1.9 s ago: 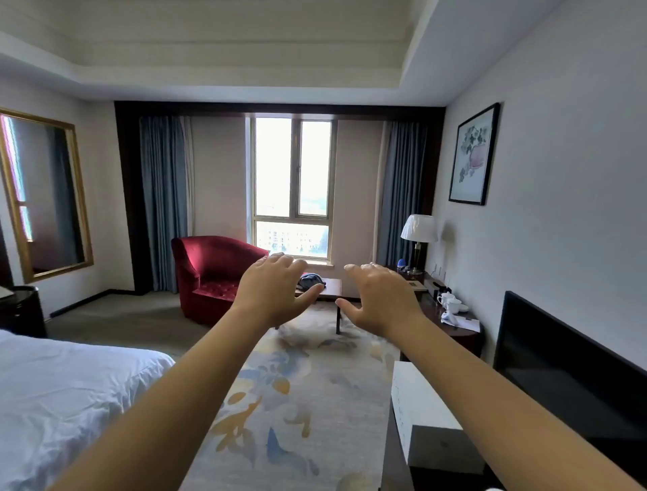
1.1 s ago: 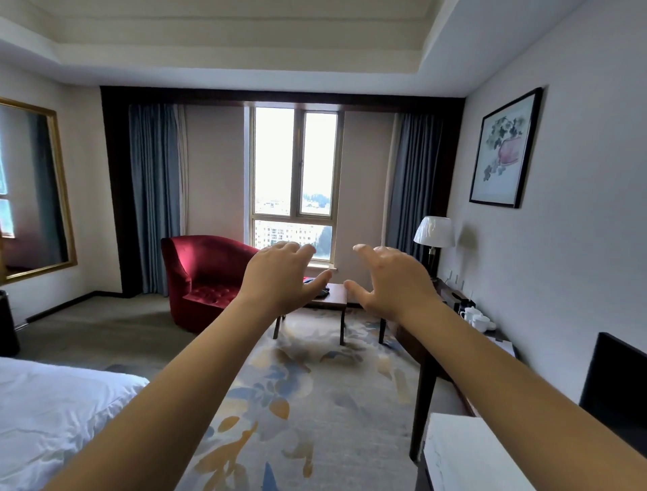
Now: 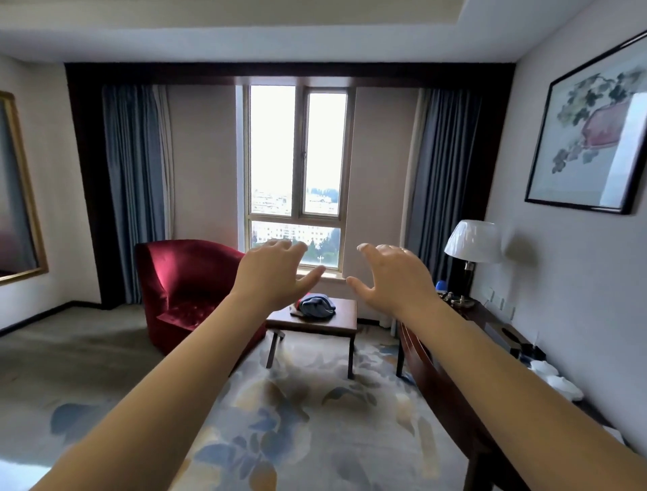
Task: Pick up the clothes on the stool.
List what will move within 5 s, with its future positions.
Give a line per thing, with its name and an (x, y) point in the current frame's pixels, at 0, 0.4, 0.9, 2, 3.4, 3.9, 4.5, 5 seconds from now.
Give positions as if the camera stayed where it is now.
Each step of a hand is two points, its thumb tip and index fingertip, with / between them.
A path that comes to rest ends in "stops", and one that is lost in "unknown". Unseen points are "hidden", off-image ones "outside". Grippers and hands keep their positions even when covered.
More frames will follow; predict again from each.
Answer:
left hand: (323, 265)/(304, 250) (315, 240)/(304, 228) (308, 224)/(299, 219) (317, 209)/(309, 208) (318, 222)/(312, 224) (314, 244)/(310, 247) (315, 281)/(311, 285) (312, 300)/(314, 293)
right hand: (346, 274)/(359, 244) (328, 248)/(339, 228) (320, 227)/(328, 216) (328, 214)/(332, 210) (322, 226)/(324, 224) (318, 248)/(319, 245) (320, 282)/(321, 283) (315, 301)/(317, 293)

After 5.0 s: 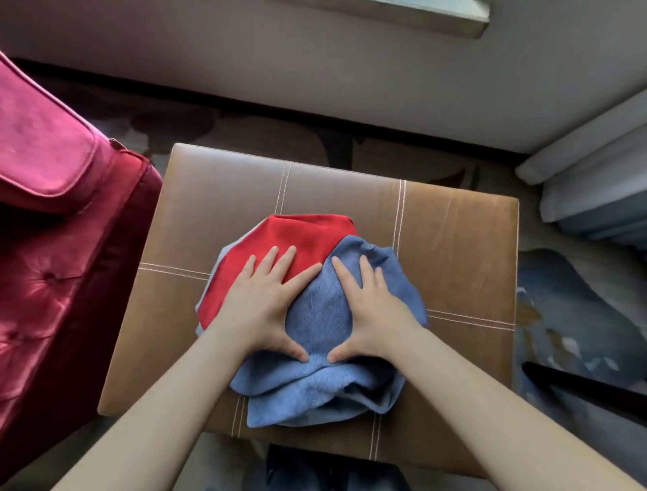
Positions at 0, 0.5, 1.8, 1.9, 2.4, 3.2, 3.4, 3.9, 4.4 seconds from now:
red, blue and grey clothes: (316, 320) (312, 321) (292, 230) (281, 208) hidden hidden hidden hidden hidden
left hand: (308, 358)/(317, 257) (289, 337)/(311, 265) (233, 230)/(256, 128) (202, 199)/(220, 49) unknown
right hand: (328, 360)/(336, 256) (331, 322)/(326, 261) (324, 192)/(318, 147) (319, 146)/(310, 84) unknown

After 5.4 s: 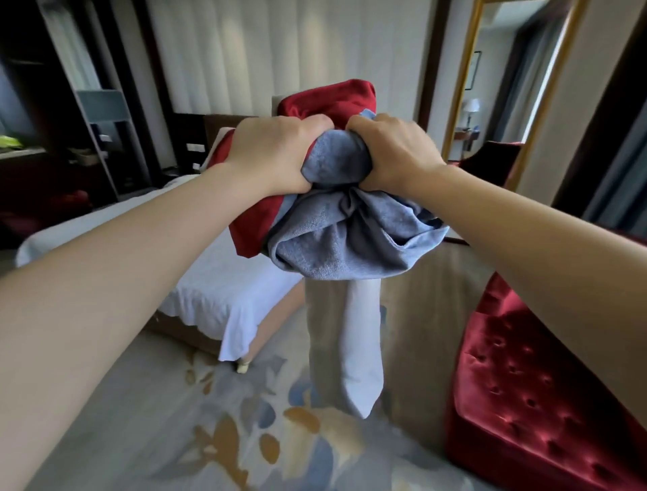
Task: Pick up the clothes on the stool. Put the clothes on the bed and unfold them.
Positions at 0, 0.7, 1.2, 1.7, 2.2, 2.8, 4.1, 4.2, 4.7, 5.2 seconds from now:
red, blue and grey clothes: (334, 197) (161, 175) (101, 154) (66, 134) (62, 124) (82, 117) (149, 168) (154, 176) (171, 219) (176, 233)
left hand: (317, 175)/(328, 135) (140, 157)/(141, 127) (82, 137)/(80, 113) (52, 121)/(48, 98) (49, 114)/(46, 95) (73, 108)/(71, 93) (146, 164)/(150, 156) (151, 174)/(156, 165) (170, 215)/(177, 213) (173, 232)/(182, 228)
right hand: (361, 176)/(357, 139) (181, 158)/(169, 130) (120, 142)/(106, 117) (82, 125)/(73, 104) (75, 117)/(66, 99) (92, 111)/(85, 96) (155, 164)/(157, 157) (161, 174)/(163, 168) (176, 220)/(182, 216) (181, 237)/(188, 230)

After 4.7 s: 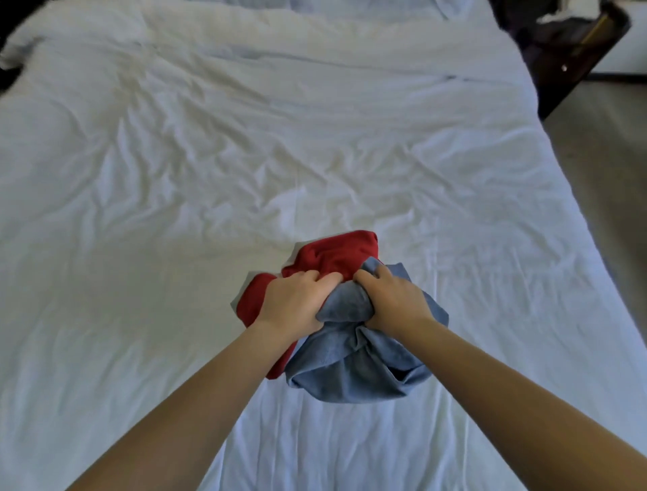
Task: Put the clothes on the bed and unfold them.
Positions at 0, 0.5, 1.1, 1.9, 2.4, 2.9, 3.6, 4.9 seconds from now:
red, blue and grey clothes: (342, 319) (336, 326) (337, 326) (338, 326) (336, 327) (293, 328) (238, 339) (271, 329)
left hand: (330, 308)/(337, 281) (335, 331)/(331, 293) (322, 333)/(329, 294) (314, 329)/(316, 288) (283, 304)/(277, 286) (197, 320)/(205, 309) (107, 339)/(117, 327) (360, 285)/(354, 270)
right hand: (362, 313)/(357, 281) (362, 332)/(356, 294) (362, 341)/(357, 305) (344, 322)/(354, 296) (343, 277)/(325, 256) (274, 266)/(263, 262) (190, 287)/(180, 286) (385, 290)/(375, 295)

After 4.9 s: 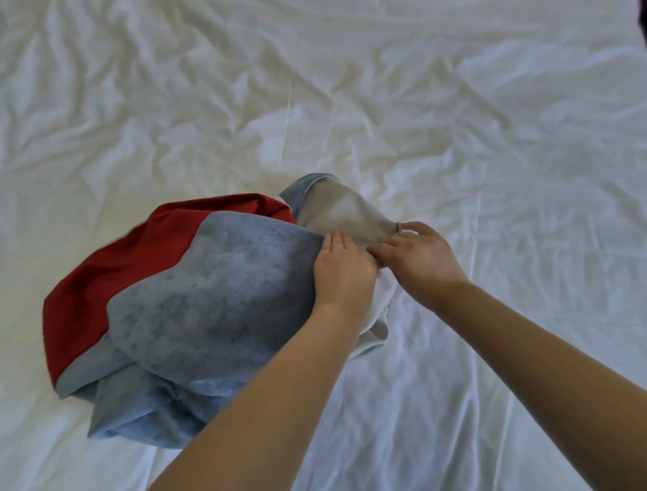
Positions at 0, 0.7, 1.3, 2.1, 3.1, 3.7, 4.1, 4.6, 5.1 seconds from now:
red, blue and grey clothes: (227, 304) (316, 315) (320, 314) (356, 329) (381, 290) (362, 300) (347, 310) (332, 316) (315, 311)
left hand: (365, 250)/(359, 228) (499, 327)/(497, 308) (395, 308)/(406, 281) (440, 307)/(448, 248) (372, 196)/(384, 177) (366, 345)/(318, 271) (331, 337)/(332, 304) (310, 362)/(313, 334) (156, 351)/(145, 313)
right hand: (401, 261)/(386, 267) (563, 316)/(536, 298) (505, 314)/(482, 285) (509, 304)/(491, 247) (514, 229)/(497, 223) (397, 312)/(361, 261) (384, 318)/(364, 311) (321, 386)/(352, 353) (187, 372)/(189, 314)

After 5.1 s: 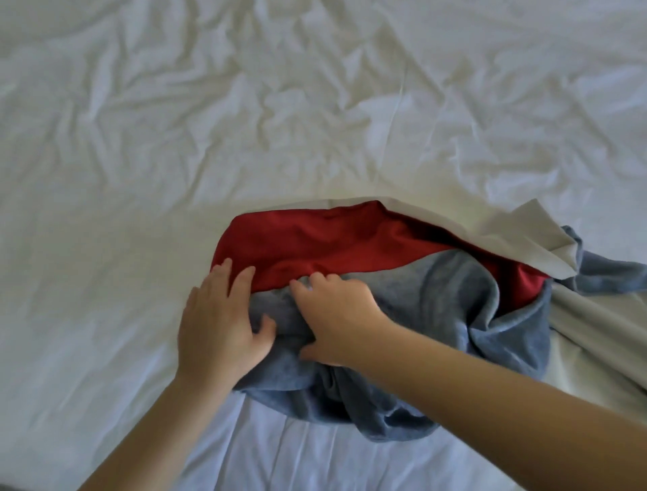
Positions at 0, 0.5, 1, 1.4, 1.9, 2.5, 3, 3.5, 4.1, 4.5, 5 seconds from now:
red, blue and grey clothes: (430, 309) (393, 292) (361, 253) (364, 250) (372, 259) (322, 267) (359, 264) (376, 268) (338, 254) (327, 242) (337, 259)
left hand: (263, 317)/(248, 276) (237, 269)/(241, 267) (224, 199)/(221, 184) (252, 283)/(210, 236) (203, 261)/(226, 216) (155, 279)/(171, 236) (248, 350)/(262, 316) (270, 224)/(285, 205) (273, 184)/(277, 177) (286, 277)/(287, 230) (275, 326)/(294, 313)
right hand: (294, 344)/(296, 286) (317, 294)/(311, 285) (273, 195)/(273, 179) (252, 326)/(266, 265) (265, 303)/(259, 296) (192, 336)/(196, 293) (351, 350)/(333, 305) (406, 234)/(388, 215) (376, 202)/(369, 194) (317, 318)/(315, 268) (358, 318)/(344, 296)

